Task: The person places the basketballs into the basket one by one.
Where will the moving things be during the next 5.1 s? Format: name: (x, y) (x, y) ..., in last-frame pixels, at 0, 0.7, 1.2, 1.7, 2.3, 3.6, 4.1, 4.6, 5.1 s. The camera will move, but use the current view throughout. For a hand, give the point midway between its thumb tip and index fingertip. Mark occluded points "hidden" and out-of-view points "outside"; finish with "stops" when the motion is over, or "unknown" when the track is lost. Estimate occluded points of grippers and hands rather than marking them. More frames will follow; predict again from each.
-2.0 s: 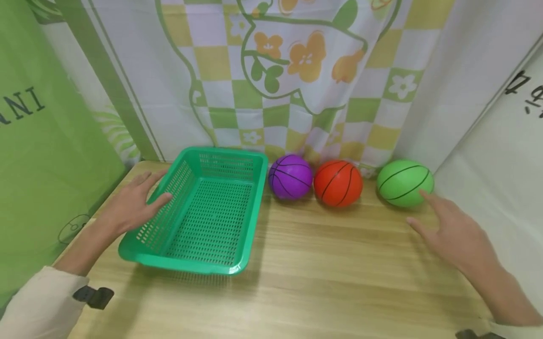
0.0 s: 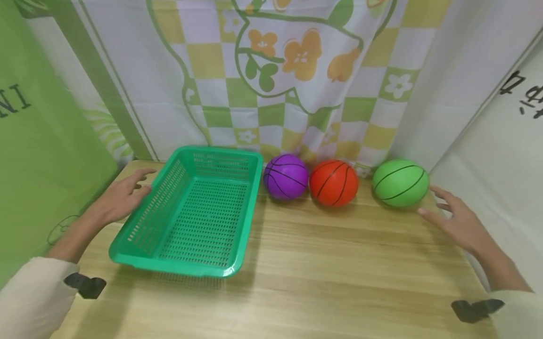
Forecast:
green basketball: (400, 184) (400, 184) (400, 184) (400, 184) (400, 184) (400, 182) (401, 183) (405, 192) (404, 203)
right hand: (428, 195) (432, 188) (435, 187) (439, 184) (440, 187) (419, 173) (415, 175) (420, 182) (420, 192)

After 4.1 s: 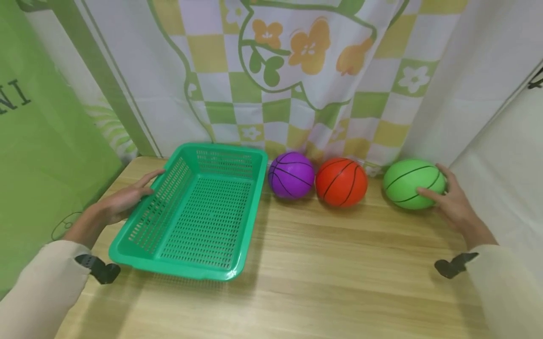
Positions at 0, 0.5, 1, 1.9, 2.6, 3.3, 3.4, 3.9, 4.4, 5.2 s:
green basketball: (414, 184) (418, 194) (417, 206) (403, 215) (385, 217) (366, 213) (362, 211) (328, 198) (296, 195) (246, 203)
right hand: (429, 175) (434, 183) (434, 194) (418, 206) (403, 210) (384, 204) (380, 202) (347, 189) (313, 185) (263, 191)

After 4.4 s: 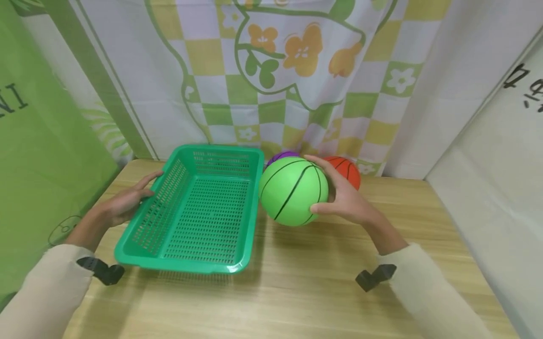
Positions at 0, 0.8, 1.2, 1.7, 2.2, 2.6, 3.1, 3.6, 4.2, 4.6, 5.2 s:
green basketball: (294, 191) (248, 199) (236, 205) (212, 214) (209, 225) (208, 232) (208, 233) (213, 227) (217, 218) stops
right hand: (310, 182) (262, 188) (247, 195) (220, 206) (210, 226) (208, 236) (209, 235) (216, 224) (255, 200) (283, 189) (323, 184)

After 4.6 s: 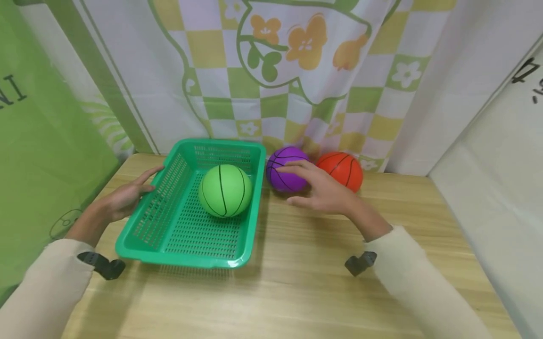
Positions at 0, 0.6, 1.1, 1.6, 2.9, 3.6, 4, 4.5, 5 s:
right hand: (285, 185) (326, 180) (349, 183) (358, 180) (369, 175) (355, 169) (349, 168) (352, 168) (358, 170)

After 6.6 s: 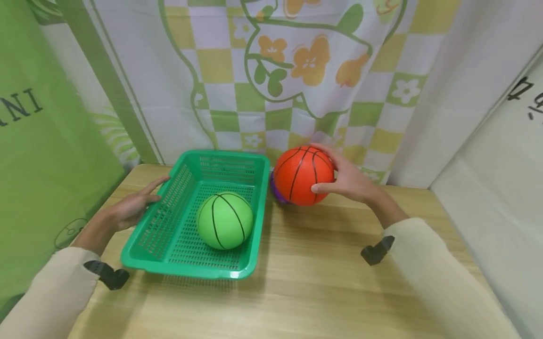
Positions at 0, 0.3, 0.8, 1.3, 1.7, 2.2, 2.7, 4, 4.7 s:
red basketball: (304, 176) (289, 171) (268, 165) (250, 163) (241, 165) (236, 170) (236, 174) (235, 182) (236, 180)
right hand: (313, 165) (297, 160) (273, 155) (257, 153) (247, 157) (237, 164) (235, 164) (236, 166) (263, 162)

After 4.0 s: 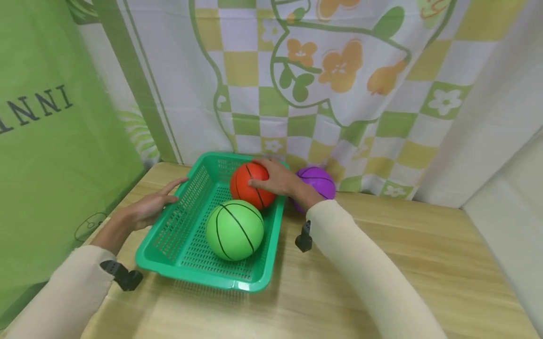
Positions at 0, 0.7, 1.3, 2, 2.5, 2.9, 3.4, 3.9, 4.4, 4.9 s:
purple basketball: (316, 186) (316, 186) (316, 186) (316, 186) (316, 186) (323, 190) (318, 192) (320, 192) (327, 185) (318, 174)
right hand: (254, 171) (283, 168) (313, 168) (339, 176) (340, 182) (330, 183) (319, 184) (321, 184) (327, 176) (317, 165)

